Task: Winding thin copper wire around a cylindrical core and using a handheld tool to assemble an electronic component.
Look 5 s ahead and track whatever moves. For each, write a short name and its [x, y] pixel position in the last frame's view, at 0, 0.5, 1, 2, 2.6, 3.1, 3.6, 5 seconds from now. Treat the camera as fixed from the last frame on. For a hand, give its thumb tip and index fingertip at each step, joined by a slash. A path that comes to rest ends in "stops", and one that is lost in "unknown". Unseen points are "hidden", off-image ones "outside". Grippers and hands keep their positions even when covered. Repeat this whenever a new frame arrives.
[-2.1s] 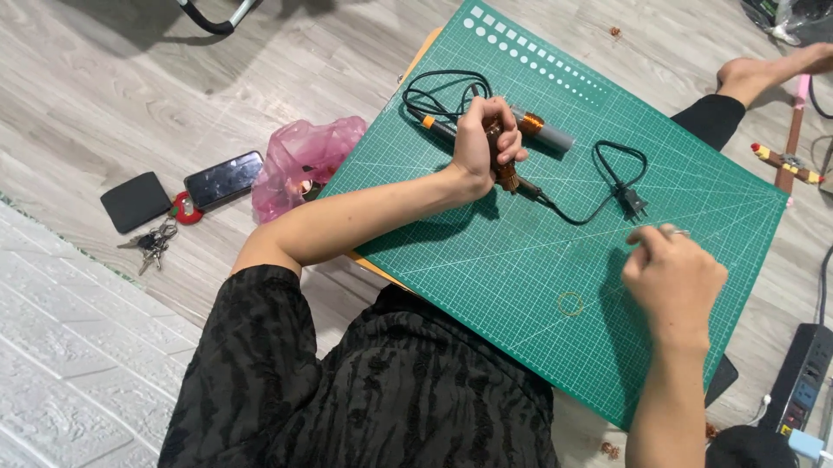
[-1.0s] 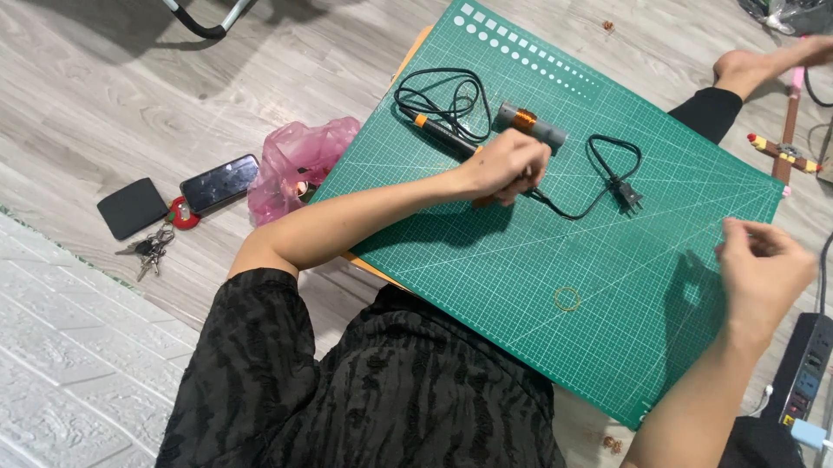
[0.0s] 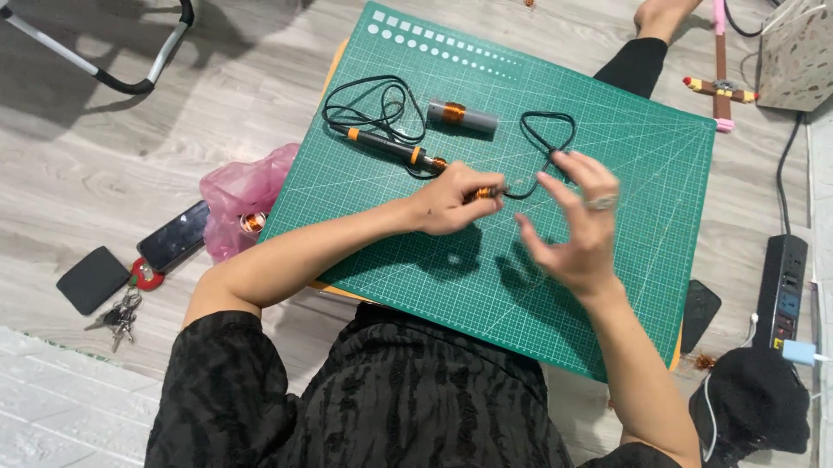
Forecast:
screwdriver wound with copper wire: [480, 194] [473, 194] [480, 186] [501, 221] [498, 193] [496, 221] [492, 215] [493, 223]
left hand: [500, 196]/[490, 213] [496, 199]/[493, 209] [490, 172]/[499, 186] [499, 228]/[516, 207] [506, 199]/[514, 185] [501, 227]/[519, 216] [499, 218]/[520, 199] [499, 227]/[516, 213]
right hand: [517, 206]/[535, 172] [522, 205]/[501, 195] [523, 211]/[497, 196] [528, 200]/[528, 199] [527, 205]/[519, 207] [525, 214]/[522, 207] stops

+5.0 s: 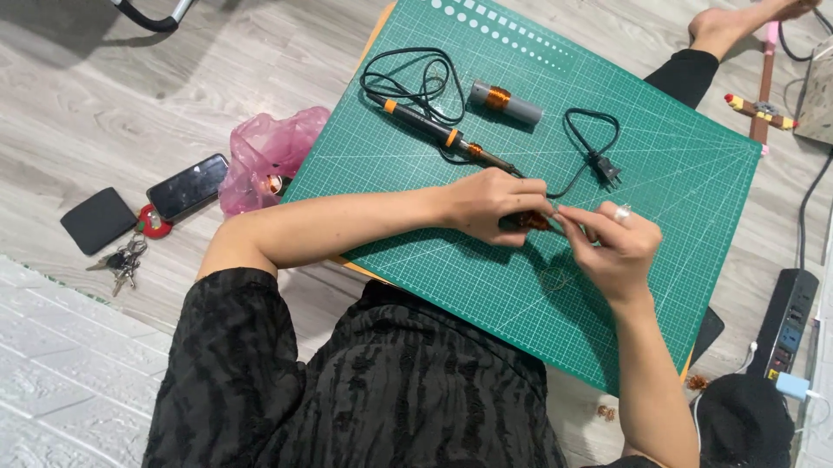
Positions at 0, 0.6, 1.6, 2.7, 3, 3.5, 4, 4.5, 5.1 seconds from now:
screwdriver wound with copper wire: [526, 220] [529, 186] [532, 201] [531, 197] [535, 192] [517, 169] [495, 141] [472, 109] [483, 109]
left hand: [530, 224]/[552, 212] [532, 191]/[556, 178] [533, 206]/[547, 197] [536, 200]/[553, 196] [537, 199]/[563, 186] [539, 171]/[544, 171] [507, 119]/[516, 134] [476, 72]/[481, 83] [495, 85]/[495, 96]
right hand: [565, 208]/[562, 212] [553, 211]/[545, 205] [560, 206]/[561, 215] [548, 207]/[542, 207] [550, 206]/[544, 207] [549, 211]/[540, 207] [578, 201]/[580, 190] [611, 193]/[607, 175] [568, 231]/[554, 220]

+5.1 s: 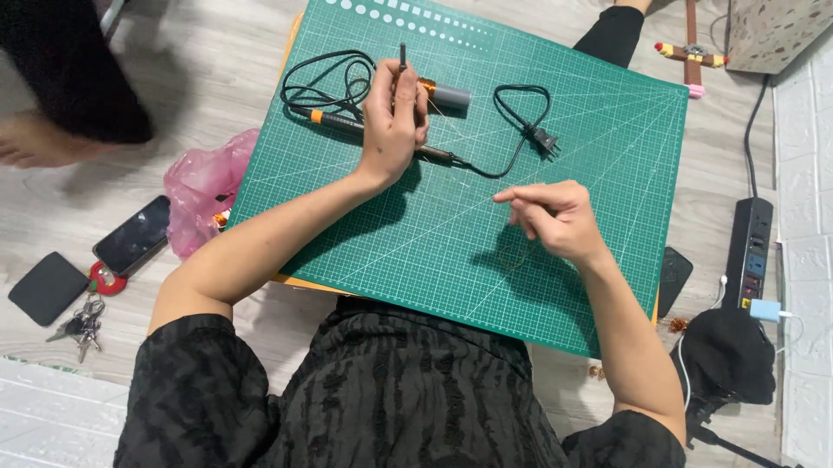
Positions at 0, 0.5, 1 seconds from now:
screwdriver wound with copper wire: [407, 101] [450, 157] [468, 187]
left hand: [413, 75]/[417, 86] [471, 152]/[473, 157] [486, 193]/[491, 174]
right hand: [518, 207]/[501, 198] [493, 211]/[499, 152] [486, 223]/[496, 194]

